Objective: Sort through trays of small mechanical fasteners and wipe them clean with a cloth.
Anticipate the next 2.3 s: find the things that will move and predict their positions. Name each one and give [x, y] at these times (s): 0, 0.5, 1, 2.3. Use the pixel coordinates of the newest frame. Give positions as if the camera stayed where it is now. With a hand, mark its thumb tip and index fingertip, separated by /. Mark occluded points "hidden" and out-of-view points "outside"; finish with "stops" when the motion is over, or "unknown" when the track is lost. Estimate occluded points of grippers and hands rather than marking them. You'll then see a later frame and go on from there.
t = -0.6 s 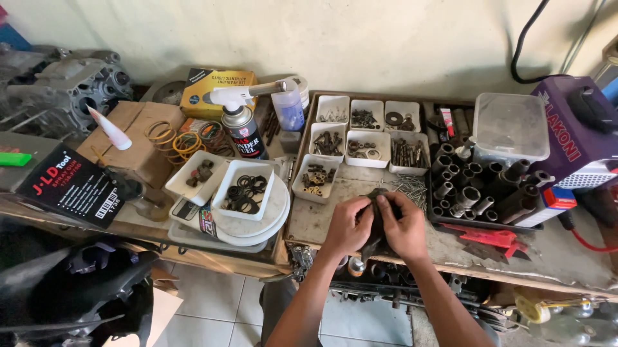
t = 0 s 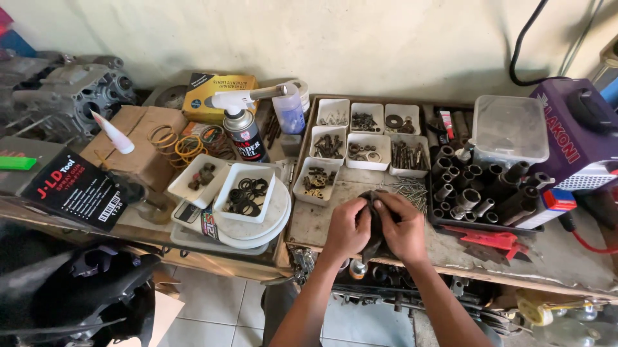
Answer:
left hand: [368, 208]/[374, 212] [374, 205]/[374, 201] [379, 209]/[375, 195] [360, 201]/[364, 198]
right hand: [375, 203]/[370, 197] [383, 204]/[379, 199] [378, 208]/[373, 209] [388, 199]/[386, 198]

